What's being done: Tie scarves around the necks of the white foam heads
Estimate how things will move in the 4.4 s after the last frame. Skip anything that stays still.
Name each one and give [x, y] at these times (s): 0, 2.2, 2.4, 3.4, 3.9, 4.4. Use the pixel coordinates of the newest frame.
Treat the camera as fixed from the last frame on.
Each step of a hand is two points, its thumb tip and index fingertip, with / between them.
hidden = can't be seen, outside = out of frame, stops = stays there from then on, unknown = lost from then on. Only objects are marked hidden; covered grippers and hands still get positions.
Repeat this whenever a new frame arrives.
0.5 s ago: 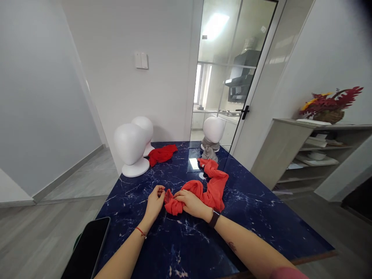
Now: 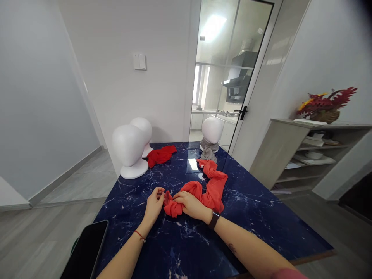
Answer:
coral scarf: [208, 192] [218, 184] [241, 183] [241, 196] stops
white foam head: [130, 150] hidden [164, 162] [168, 164] [172, 164] [172, 165]
right hand: [181, 205]/[172, 205] [198, 187]/[191, 183] [219, 177]/[215, 175] [195, 181]/[194, 182] stops

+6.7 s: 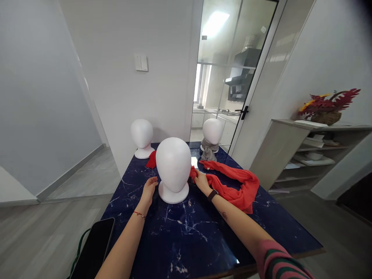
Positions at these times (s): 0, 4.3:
coral scarf: [239, 194] [184, 196]
left hand: [157, 182]/[159, 178] [170, 195]/[169, 190]
right hand: [194, 174]/[191, 173] [181, 202]/[183, 187]

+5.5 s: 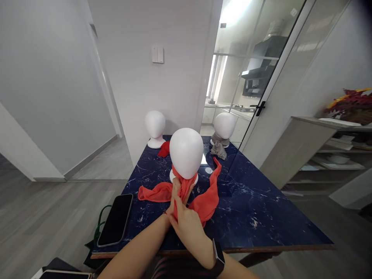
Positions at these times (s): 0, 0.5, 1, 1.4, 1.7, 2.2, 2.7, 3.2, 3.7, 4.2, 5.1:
coral scarf: [186, 188] [188, 204] [201, 181] [172, 163] [175, 175] [180, 181] [183, 182] [184, 181] [186, 198] [187, 195] [185, 185]

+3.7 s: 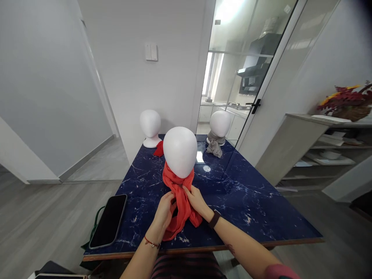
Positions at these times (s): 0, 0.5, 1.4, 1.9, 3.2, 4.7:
coral scarf: [180, 198] [181, 195] [180, 185] [180, 184] [179, 184] [186, 195]
left hand: [179, 195]/[180, 193] [182, 198]/[183, 197] [177, 192]/[181, 186] [179, 188]/[179, 193] [184, 190]/[191, 186] [186, 192]/[182, 191]
right hand: [184, 186]/[182, 191] [183, 190]/[179, 185] [186, 193]/[183, 189] [188, 182]/[185, 180] [193, 184]/[192, 178] [191, 195]/[190, 192]

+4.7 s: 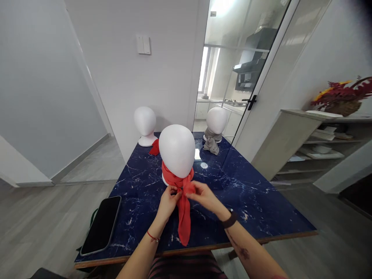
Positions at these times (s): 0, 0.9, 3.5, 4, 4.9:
coral scarf: [183, 194] [228, 156] stops
left hand: [182, 192]/[178, 190] [158, 166]/[159, 161] [176, 175]/[176, 170] [177, 180]/[179, 175] [173, 181]/[178, 178]
right hand: [187, 195]/[186, 191] [197, 166]/[195, 164] [245, 152]/[245, 151] [182, 179]/[182, 172] [182, 182]/[179, 182]

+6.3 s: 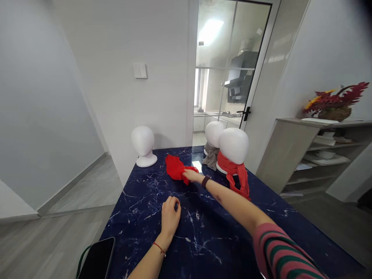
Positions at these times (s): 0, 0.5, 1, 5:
bright red scarf: [177, 168] [192, 145] [192, 185] [250, 180]
left hand: [177, 204]/[180, 206] [192, 200]/[178, 183] [207, 228]/[207, 226] [156, 232]/[157, 221]
right hand: [182, 169]/[183, 171] [210, 101]/[200, 107] [196, 176]/[197, 164] unknown

